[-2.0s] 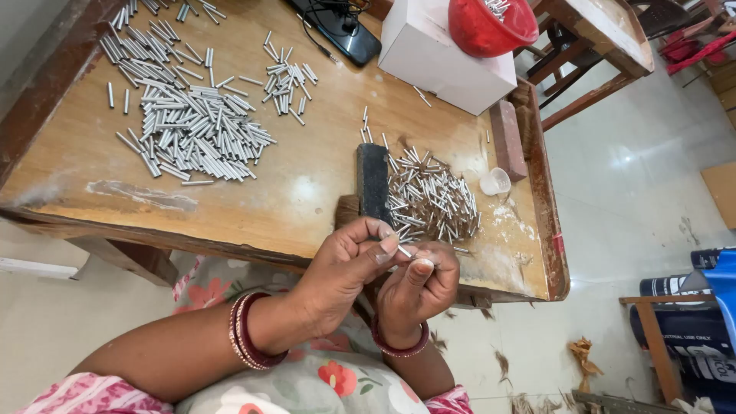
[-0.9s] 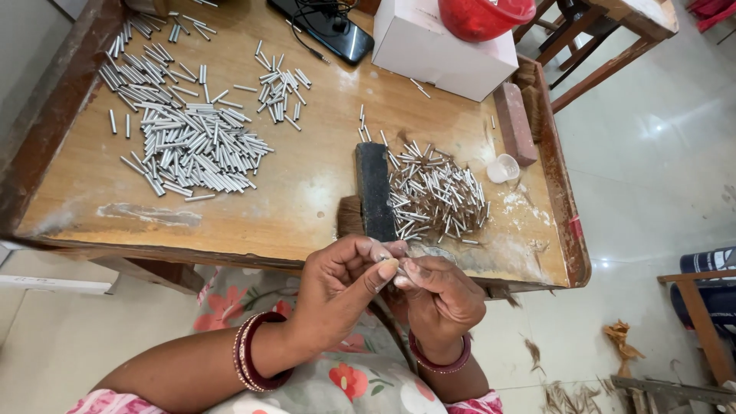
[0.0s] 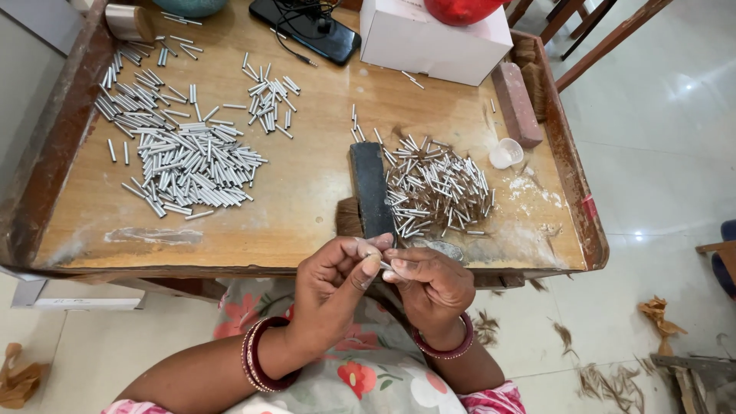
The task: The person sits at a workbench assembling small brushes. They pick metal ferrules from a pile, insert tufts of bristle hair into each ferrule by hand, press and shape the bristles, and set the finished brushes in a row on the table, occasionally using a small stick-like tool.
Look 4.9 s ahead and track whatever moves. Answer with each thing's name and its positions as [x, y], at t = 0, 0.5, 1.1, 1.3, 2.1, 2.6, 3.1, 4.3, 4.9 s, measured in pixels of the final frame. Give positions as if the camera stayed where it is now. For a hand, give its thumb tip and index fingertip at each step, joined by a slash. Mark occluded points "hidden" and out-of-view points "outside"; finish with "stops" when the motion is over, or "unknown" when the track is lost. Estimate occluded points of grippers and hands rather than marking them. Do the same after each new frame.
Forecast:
tuft of brown bristles: hidden hidden hidden hidden [393, 242] [396, 264] [432, 258] [426, 261] [403, 254]
left hand: [372, 264]/[378, 258] [356, 251]/[335, 177] [280, 216]/[256, 174] [304, 220]/[285, 185] [349, 247]/[340, 225] [381, 259]/[372, 263] [297, 166]/[295, 159] [382, 242]/[389, 245] [379, 257]/[385, 255]
right hand: [391, 266]/[399, 266] [422, 214]/[434, 198] [368, 246]/[376, 240] [350, 242]/[351, 235] [387, 237]/[389, 233] [381, 270]/[388, 249] [420, 258]/[422, 251] [418, 262]/[417, 252] [391, 278]/[419, 255]

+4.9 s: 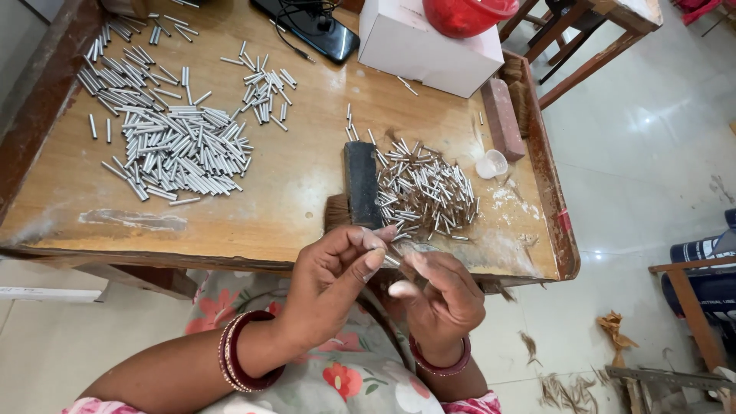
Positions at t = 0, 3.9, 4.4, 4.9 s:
right hand: [385, 279]/[415, 256] [412, 196]/[451, 173] [413, 200]/[451, 177] [376, 256]/[383, 240]

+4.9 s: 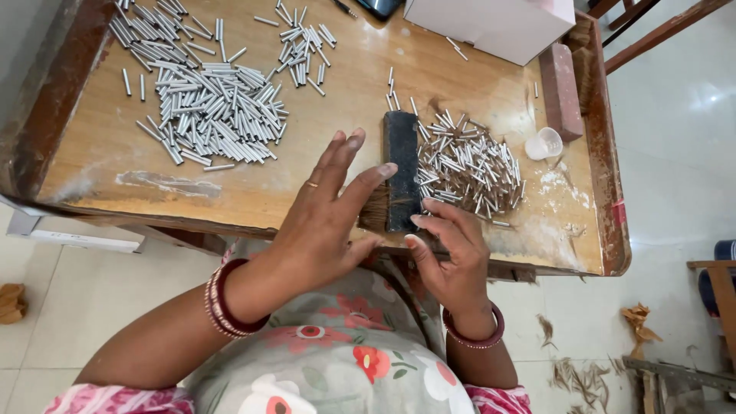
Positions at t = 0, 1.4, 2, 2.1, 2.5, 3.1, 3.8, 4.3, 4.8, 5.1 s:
tuft of brown bristles: hidden [392, 224] [409, 244] [409, 253] [412, 254] [455, 260] [460, 250] [455, 253] hidden hidden
left hand: [378, 236]/[387, 168] [368, 227]/[364, 222] [406, 249]/[395, 250] [404, 251]/[391, 255] [398, 248]/[386, 257] [304, 136]/[302, 127] [316, 144]/[323, 129] [412, 230]/[414, 231] [410, 245]/[415, 242] [407, 247]/[411, 243]
right hand: [411, 234]/[421, 218] [400, 221]/[405, 215] [414, 247]/[412, 240] [418, 252]/[415, 251] [404, 268]/[412, 238] [444, 254]/[444, 249] [447, 246]/[448, 239] [449, 259]/[446, 247] [426, 252]/[439, 252] [433, 258]/[444, 256]

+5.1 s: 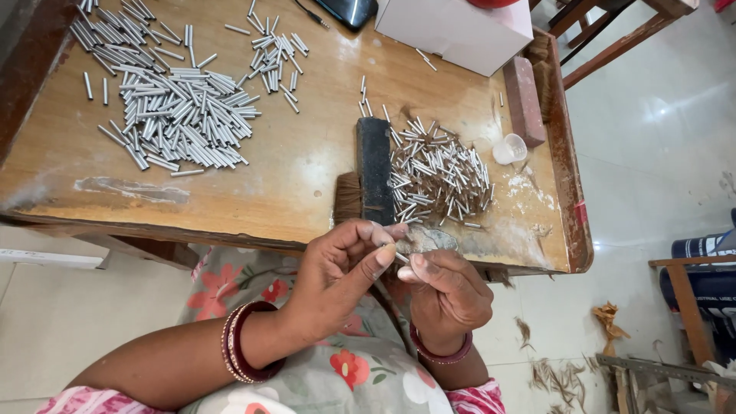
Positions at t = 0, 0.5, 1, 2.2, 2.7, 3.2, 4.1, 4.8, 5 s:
tuft of brown bristles: hidden hidden hidden hidden [348, 223] [387, 244] [436, 249] [430, 252] [431, 257]
left hand: [385, 253]/[389, 249] [388, 261]/[391, 263] [385, 271]/[387, 270] [308, 201]/[295, 164] [340, 230]/[335, 219] [377, 242]/[363, 248] [244, 102]/[246, 101] [393, 231]/[397, 232] [388, 234]/[392, 234]
right hand: [410, 263]/[420, 260] [401, 266]/[412, 263] [403, 268]/[410, 272] [345, 233]/[350, 227] [355, 222]/[360, 216] [389, 253]/[399, 243] [425, 245]/[427, 238] [428, 257]/[424, 249] [423, 262]/[424, 251]

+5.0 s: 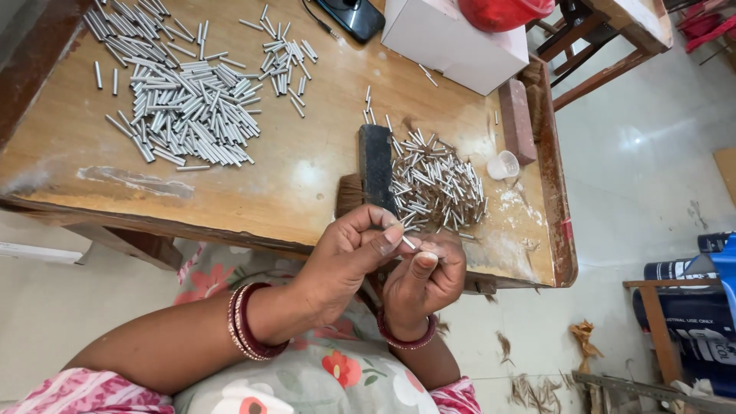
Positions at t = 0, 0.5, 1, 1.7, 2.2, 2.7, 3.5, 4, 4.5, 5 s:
small silver metal ferrule: [408, 241] [407, 250] [409, 255] [407, 261] hidden hidden hidden hidden hidden hidden
tuft of brown bristles: hidden hidden hidden hidden hidden hidden [389, 231] [403, 259] [436, 255] [430, 252]
left hand: [393, 232]/[396, 233] [394, 241]/[397, 242] [392, 247]/[395, 246] [393, 255]/[398, 248] [362, 251]/[368, 189] [322, 194]/[301, 148] [351, 239]/[344, 219] [386, 249]/[376, 253] [267, 120]/[272, 112] [374, 197]/[376, 191]
right hand: [427, 260]/[426, 250] [410, 255]/[424, 254] [412, 261]/[428, 254] [413, 253]/[418, 255] [387, 235]/[397, 224] [365, 235]/[373, 227] [391, 233]/[397, 230] [387, 258]/[395, 242] [426, 251]/[424, 245] [421, 254]/[422, 244]

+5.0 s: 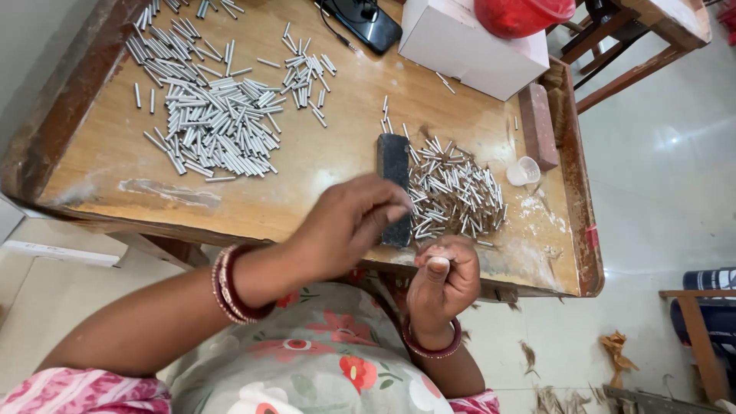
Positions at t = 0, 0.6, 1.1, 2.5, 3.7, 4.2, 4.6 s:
small silver metal ferrule: hidden [422, 259] [423, 261] [427, 226] hidden hidden hidden
tuft of brown bristles: hidden hidden hidden hidden [371, 238] [411, 259] [404, 268]
left hand: [391, 206]/[393, 201] [407, 247]/[411, 248] [408, 255]/[412, 254] [395, 239]/[395, 208] [365, 246]/[359, 234] [395, 253]/[381, 253] [398, 268]/[388, 265]
right hand: [437, 263]/[438, 254] [438, 274]/[444, 264] [426, 267]/[444, 263] [437, 232]/[441, 230] [378, 239]/[381, 232] [410, 259]/[418, 254] [413, 268]/[413, 264]

